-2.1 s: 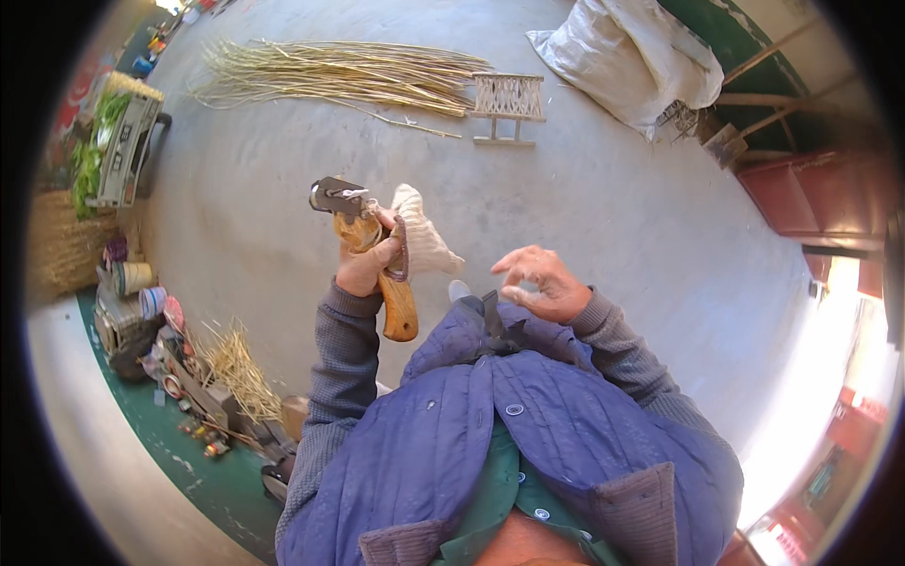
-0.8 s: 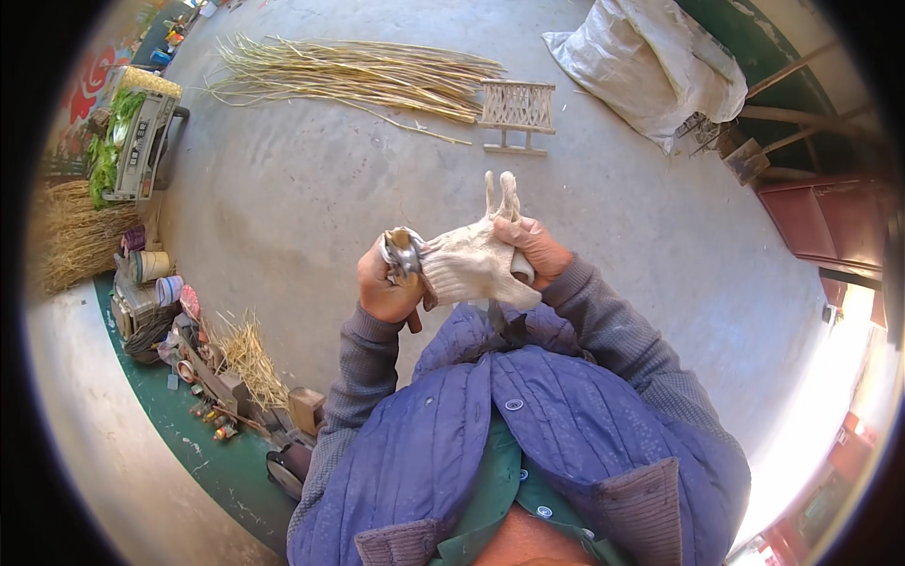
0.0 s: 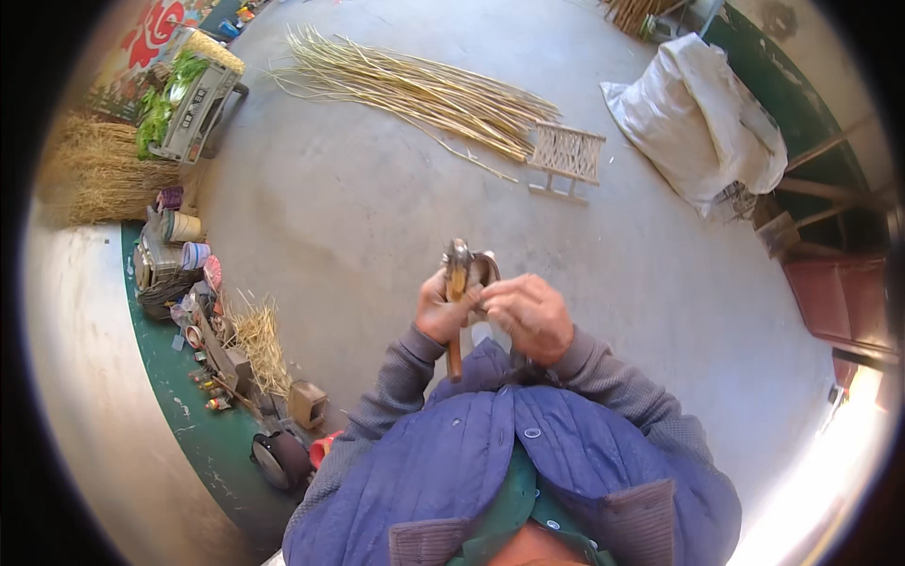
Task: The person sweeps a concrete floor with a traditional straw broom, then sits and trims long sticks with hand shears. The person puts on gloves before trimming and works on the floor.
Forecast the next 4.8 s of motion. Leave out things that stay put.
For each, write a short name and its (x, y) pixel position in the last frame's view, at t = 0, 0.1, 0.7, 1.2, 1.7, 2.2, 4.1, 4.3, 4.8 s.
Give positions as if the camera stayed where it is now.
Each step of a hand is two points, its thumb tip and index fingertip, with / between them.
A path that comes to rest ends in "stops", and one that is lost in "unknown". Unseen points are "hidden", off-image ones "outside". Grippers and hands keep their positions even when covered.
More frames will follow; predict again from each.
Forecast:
wooden-handled stripping tool: (455, 294) (458, 292) (473, 308) (514, 303) (519, 286) (548, 287) (544, 337) (543, 342) (542, 356)
left hand: (475, 283)/(471, 270) (482, 284)/(478, 271) (488, 302)/(479, 284) (522, 309)/(509, 292) (531, 292)/(523, 272) (556, 299)/(551, 274) (539, 349)/(551, 321) (538, 355)/(553, 326) (553, 361)/(560, 332)
right hand: (499, 307)/(496, 298) (492, 316)/(486, 306) (522, 321)/(516, 319) (535, 272)/(519, 265) (520, 274)/(518, 270) (527, 239)/(510, 234) (498, 228)/(445, 245) (499, 230)/(447, 246) (490, 237)/(447, 248)

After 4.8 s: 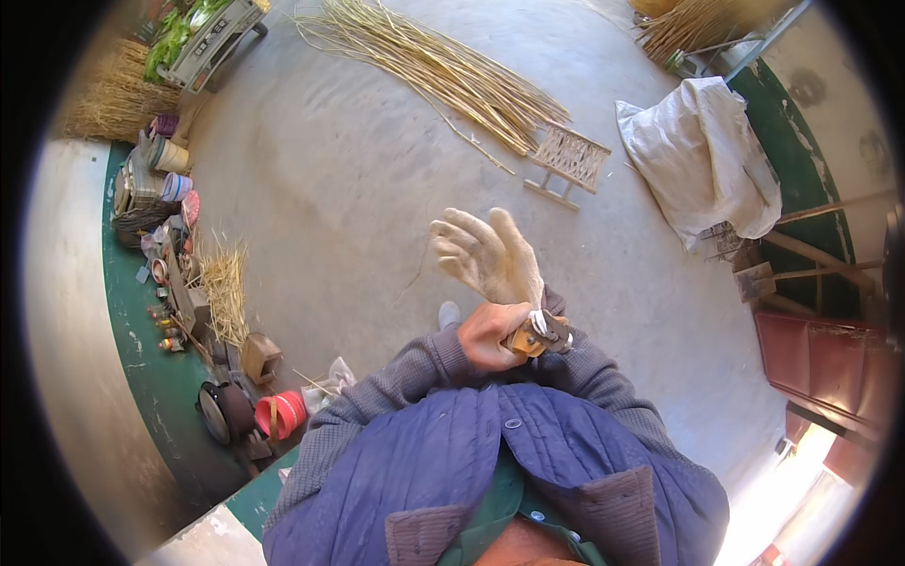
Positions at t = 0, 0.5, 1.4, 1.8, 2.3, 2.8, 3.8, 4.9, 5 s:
wooden-handled stripping tool: (527, 340) (480, 265) (455, 154) (433, 134) (433, 159) (444, 155) (469, 137) (471, 113) (470, 109)
small woven folding stool: (568, 160) (568, 160) (568, 160) (568, 160) (569, 161) (570, 187) (551, 299) (464, 265) (467, 266)
left hand: (537, 347)/(549, 319) (501, 273)/(486, 248) (457, 176)/(466, 171) (443, 141)/(433, 146) (443, 161)/(435, 164) (455, 157)/(447, 161) (475, 141)/(470, 141) (479, 118)/(475, 115) (479, 114)/(476, 109)
right hand: (502, 210)/(455, 212) (550, 179)/(515, 204) (488, 139)/(485, 137) (563, 177)/(563, 191) (588, 154)/(594, 151) (597, 168)/(600, 168) (547, 278)/(548, 284) (520, 229)/(520, 235) (519, 241)/(518, 247)

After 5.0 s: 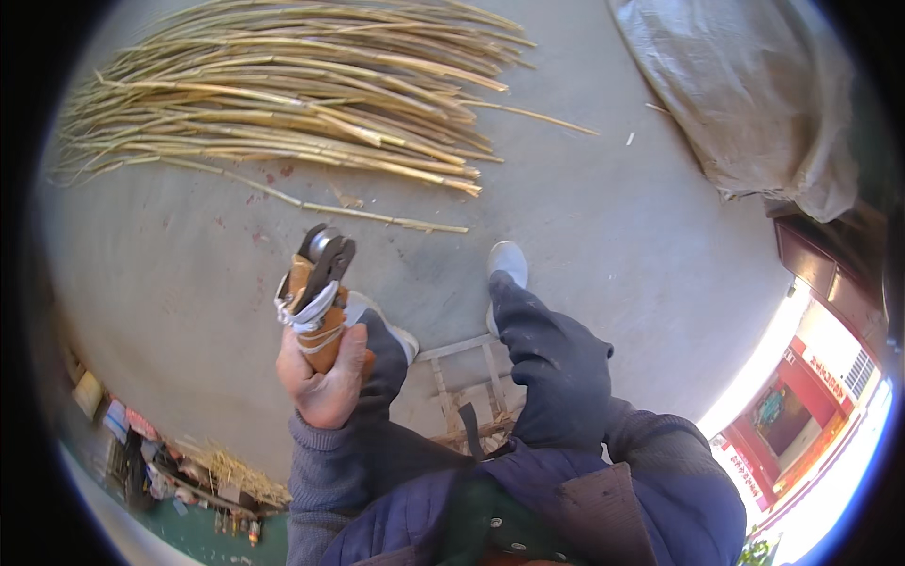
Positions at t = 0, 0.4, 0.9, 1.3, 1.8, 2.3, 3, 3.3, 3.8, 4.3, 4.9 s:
wooden-handled stripping tool: (320, 328) (327, 355) (415, 379) (504, 465) (476, 463) (496, 448) (483, 479) (458, 491) (258, 462) (220, 395) (217, 329)
small woven folding stool: (474, 400) (462, 374) hidden hidden hidden hidden hidden hidden (462, 382) stops
bundle of long reed stalks: (290, 92) (290, 92) (290, 92) (290, 92) (290, 92) (290, 92) (290, 92) (290, 92) (290, 92) (290, 92) (256, 142)
left hand: (356, 330)/(329, 302) (358, 340)/(342, 324) (446, 369)/(438, 353) (522, 464)/(517, 453) (492, 450)/(480, 438) outside (501, 483)/(468, 459) (471, 491)/(469, 467) (258, 463)/(263, 443) (217, 388)/(228, 371) (215, 329)/(234, 317)
right hand: (531, 349)/(531, 350) (534, 353)/(532, 350) (687, 339)/(657, 343) (575, 496)/(562, 453) (498, 483)/(481, 454) (526, 449)/(507, 422) (508, 492)/(491, 468) (487, 505)/(475, 480) (482, 352)/(463, 357) (460, 117)/(475, 91) (430, 155)/(452, 156)

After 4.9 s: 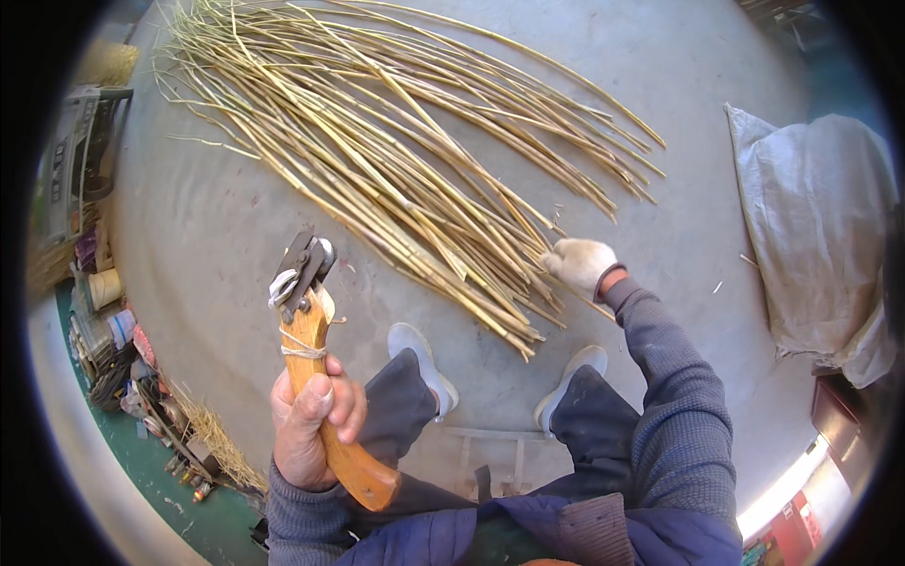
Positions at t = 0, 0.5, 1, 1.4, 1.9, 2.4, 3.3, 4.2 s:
wooden-handled stripping tool: (311, 375) (300, 355) (300, 336) (304, 364) (325, 449) (285, 421) (449, 441) (380, 531)
bundle of long reed stalks: (389, 177) (381, 166) (392, 166) (371, 178) (321, 198) stops
single long reed stalk: (509, 42) (509, 42) (451, 47) (384, 107) (230, 298) hidden outside outside
left hand: (314, 379)/(332, 366) (304, 354)/(317, 346) (309, 337)/(322, 331) (316, 374)/(328, 357) (337, 449)/(341, 428) (292, 415)/(297, 410) (452, 429)/(465, 424) (367, 533)/(392, 519)
right hand: (547, 256)/(564, 261) (623, 152)/(647, 117) (616, 157)/(628, 146) (550, 246)/(559, 243) (597, 295)/(599, 290) outside/(587, 565) (478, 545)/(457, 539) (470, 548)/(446, 542)

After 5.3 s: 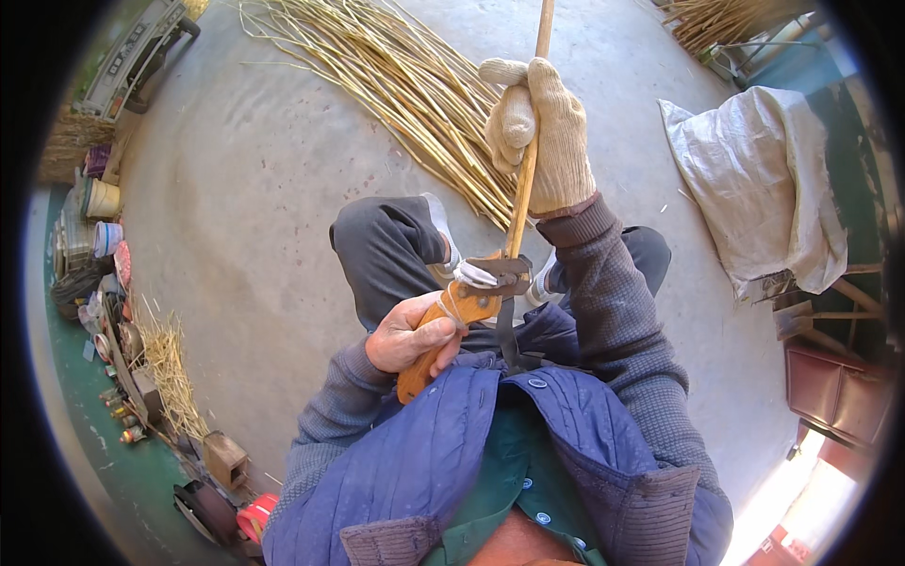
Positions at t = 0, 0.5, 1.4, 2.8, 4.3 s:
wooden-handled stripping tool: (450, 318) (448, 307) (453, 262) (485, 177) (465, 152)
single long reed stalk: (543, 35) (530, 70) (547, 139) (484, 45) (518, 148)
left hand: (450, 320)/(461, 329) (455, 317)/(461, 314) (475, 280)/(466, 264) (489, 144)/(490, 163) (469, 100)/(474, 118)
right hand: (546, 64)/(488, 74) (523, 131)/(468, 154) (606, 12)/(555, 27) (540, 190)/(527, 190) (587, 278)/(573, 286)

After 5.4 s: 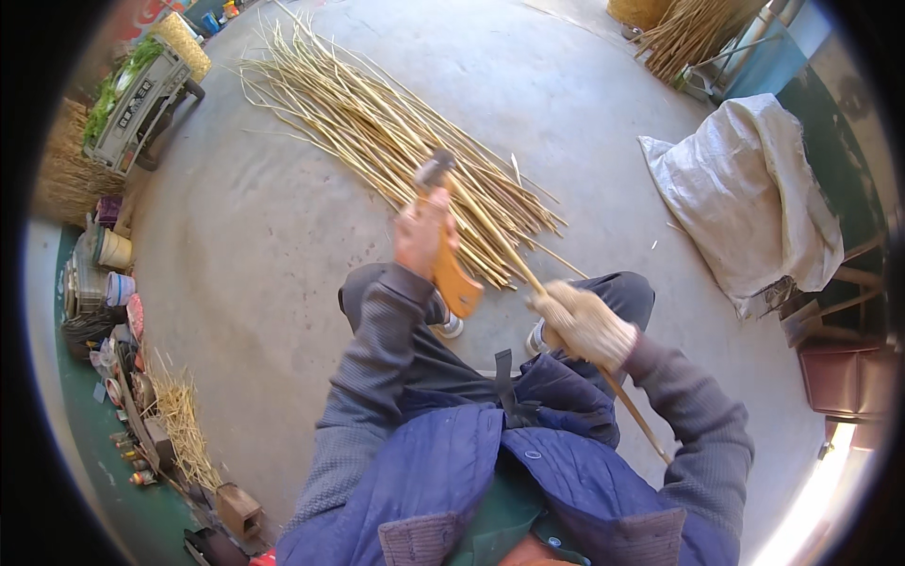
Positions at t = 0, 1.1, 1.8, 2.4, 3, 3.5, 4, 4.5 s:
wooden-handled stripping tool: (436, 233) (373, 204) (470, 261) (423, 233) (372, 195) (314, 204) (303, 210) (406, 207)
single long reed stalk: (518, 265) (517, 301) (553, 275) (563, 299) (581, 337) (600, 377) (650, 267) (666, 267)
left hand: (431, 192)/(436, 202) (365, 164)/(372, 175) (469, 210)/(474, 219) (420, 194)/(426, 201) (375, 156)/(381, 165) (307, 166)/(308, 177) (311, 175)/(318, 175) (422, 179)/(425, 180)
right hand: (542, 309)/(540, 316) (542, 328)/(538, 339) (530, 279)/(527, 283) (554, 303)/(551, 301) (587, 355)/(586, 347) (612, 395)/(612, 391) (657, 286)/(658, 281) (625, 208)/(622, 203)

